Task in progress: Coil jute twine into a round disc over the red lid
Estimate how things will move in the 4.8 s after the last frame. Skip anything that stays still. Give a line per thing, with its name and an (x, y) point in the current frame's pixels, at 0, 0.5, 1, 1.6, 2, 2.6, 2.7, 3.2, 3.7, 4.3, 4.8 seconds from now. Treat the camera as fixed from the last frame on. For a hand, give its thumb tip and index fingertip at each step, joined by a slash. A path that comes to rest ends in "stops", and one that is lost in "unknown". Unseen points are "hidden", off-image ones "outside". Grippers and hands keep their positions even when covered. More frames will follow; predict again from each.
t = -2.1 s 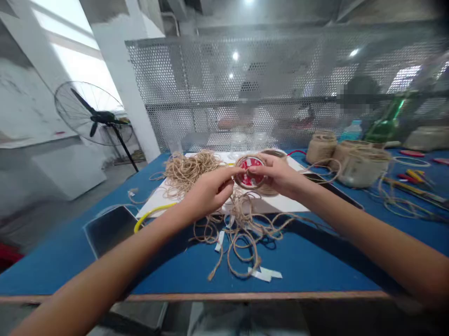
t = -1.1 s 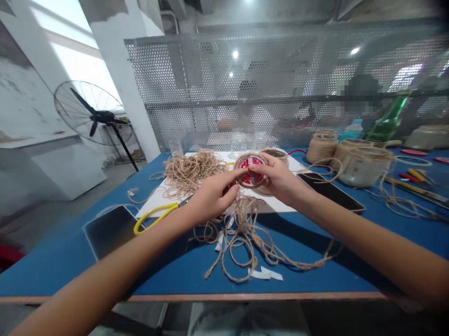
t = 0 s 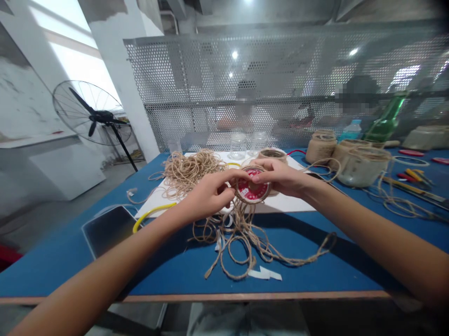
red lid with twine-wrapped rim: (253, 184) (250, 176) (249, 170) (248, 175) (254, 187) (250, 175) (250, 174) (249, 172) (250, 173) (247, 173) (247, 178)
left hand: (229, 193)/(252, 181) (231, 182)/(241, 162) (232, 185)/(245, 169) (227, 183)/(245, 167) (230, 189)/(252, 181) (229, 184)/(241, 165) (229, 185)/(244, 168) (226, 183)/(243, 167) (233, 189)/(246, 171) (237, 179)/(244, 166) (236, 180)/(245, 169)
right hand: (253, 181)/(247, 176) (249, 173)/(252, 168) (250, 166)/(247, 162) (251, 172)/(243, 166) (253, 185)/(245, 180) (249, 173)/(248, 169) (249, 171)/(247, 166) (250, 170)/(245, 164) (251, 169)/(250, 164) (249, 172)/(246, 163) (249, 171)/(248, 170)

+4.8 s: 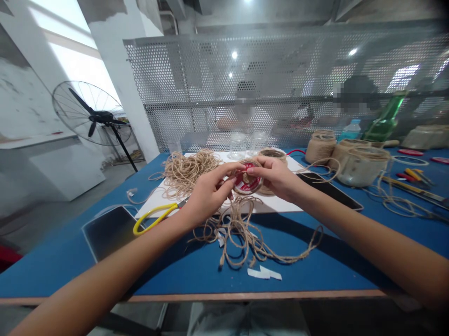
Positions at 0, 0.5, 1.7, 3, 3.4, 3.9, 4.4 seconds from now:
left hand: (236, 181)/(245, 169) (230, 182)/(237, 170) (229, 184)/(245, 173) (231, 185)/(244, 171) (229, 181)/(244, 169) (229, 186)/(248, 178) (228, 186)/(241, 166)
right hand: (248, 171)/(248, 170) (248, 166)/(246, 163) (250, 177)/(247, 174) (249, 168)/(248, 167) (247, 175)/(243, 169) (246, 183)/(245, 179) (246, 174)/(247, 171)

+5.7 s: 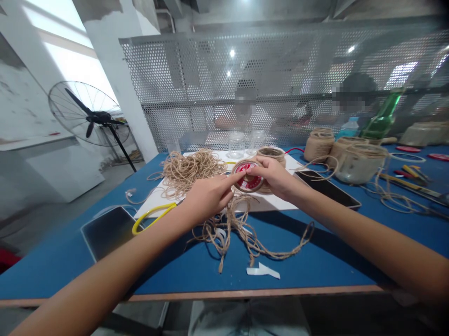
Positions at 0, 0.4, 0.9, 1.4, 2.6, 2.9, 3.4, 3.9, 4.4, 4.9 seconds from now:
red lid with twine-wrapped rim: (248, 175) (246, 169) (244, 167) (248, 175) (246, 173) (247, 170) (243, 174) (247, 185) (247, 176) (247, 172)
left hand: (229, 190)/(245, 173) (234, 188)/(234, 153) (239, 180)/(240, 177) (240, 185)/(237, 190) (234, 187)/(242, 173) (237, 183)/(245, 169) (233, 179)/(240, 173) (234, 183)/(245, 180) (227, 184)/(237, 156) (227, 186)/(243, 168)
right hand: (246, 171)/(245, 167) (250, 165)/(252, 160) (249, 167)/(247, 159) (249, 173)/(240, 166) (248, 168)/(242, 164) (249, 165)/(244, 160) (248, 170)/(240, 165) (247, 182)/(245, 177) (245, 173)/(247, 169) (247, 168)/(248, 164)

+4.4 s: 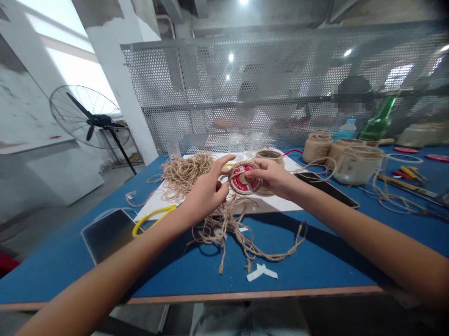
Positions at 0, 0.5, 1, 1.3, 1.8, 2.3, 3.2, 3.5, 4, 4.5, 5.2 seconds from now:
red lid with twine-wrapped rim: (246, 178) (246, 174) (243, 173) (240, 181) (247, 188) (247, 180) (245, 171) (243, 177) (246, 183) (247, 179) (245, 172)
left hand: (227, 186)/(236, 159) (226, 188)/(242, 171) (233, 182)/(241, 168) (229, 182)/(239, 176) (234, 185)/(245, 171) (228, 182)/(237, 164) (233, 184)/(240, 166) (232, 184)/(242, 171) (233, 185)/(242, 167) (227, 184)/(238, 167) (235, 187)/(242, 167)
right hand: (244, 175)/(246, 171) (246, 170)/(247, 166) (246, 171)/(242, 162) (244, 178)/(238, 174) (245, 186)/(242, 182) (244, 176)/(246, 173) (248, 167)/(248, 162) (246, 173)/(244, 170) (245, 176)/(247, 176) (245, 172)/(248, 172) (249, 167)/(249, 165)

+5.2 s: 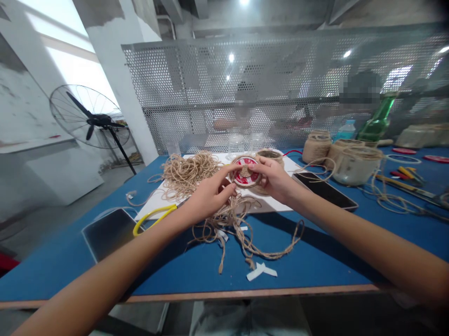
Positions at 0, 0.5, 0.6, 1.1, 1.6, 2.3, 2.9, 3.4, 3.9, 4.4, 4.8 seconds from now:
red lid with twine-wrapped rim: (246, 172) (247, 184) (248, 187) (248, 187) (247, 180) (246, 174) (246, 175) (245, 171) (241, 182) (243, 184) (244, 179)
left hand: (235, 186)/(242, 167) (235, 188)/(248, 177) (235, 190)/(249, 180) (235, 190)/(250, 180) (230, 187)/(238, 165) (228, 187)/(240, 168) (226, 187)/(241, 171) (233, 186)/(245, 166) (232, 183)/(244, 175) (234, 185)/(238, 158) (230, 184)/(233, 163)
right hand: (249, 166)/(250, 165) (247, 174)/(242, 174) (247, 180)/(243, 179) (249, 184)/(245, 180) (246, 175)/(247, 172) (247, 170)/(246, 165) (246, 171)/(248, 167) (249, 168)/(247, 162) (247, 181)/(242, 173) (244, 180)/(246, 177) (245, 175)/(248, 172)

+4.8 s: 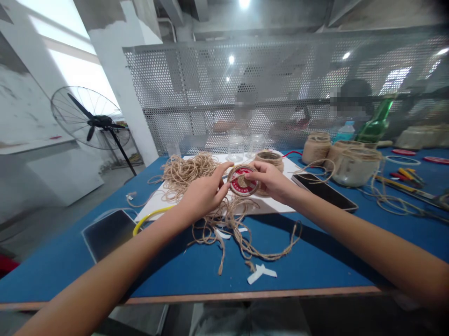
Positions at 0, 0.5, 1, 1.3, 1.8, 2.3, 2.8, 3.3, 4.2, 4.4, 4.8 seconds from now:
left hand: (229, 185)/(233, 164) (229, 189)/(239, 176) (234, 191)/(242, 170) (234, 185)/(241, 167) (234, 189)/(245, 178) (230, 187)/(240, 165) (231, 187)/(240, 171) (235, 184)/(242, 174) (229, 185)/(238, 166) (229, 186)/(240, 171) (232, 187)/(242, 172)
right hand: (244, 176)/(247, 173) (244, 175)/(247, 172) (247, 169)/(249, 166) (248, 171)/(249, 164) (245, 178)/(244, 176) (244, 177)/(248, 175) (246, 172)/(247, 169) (245, 177)/(247, 176) (246, 174)/(244, 171) stops

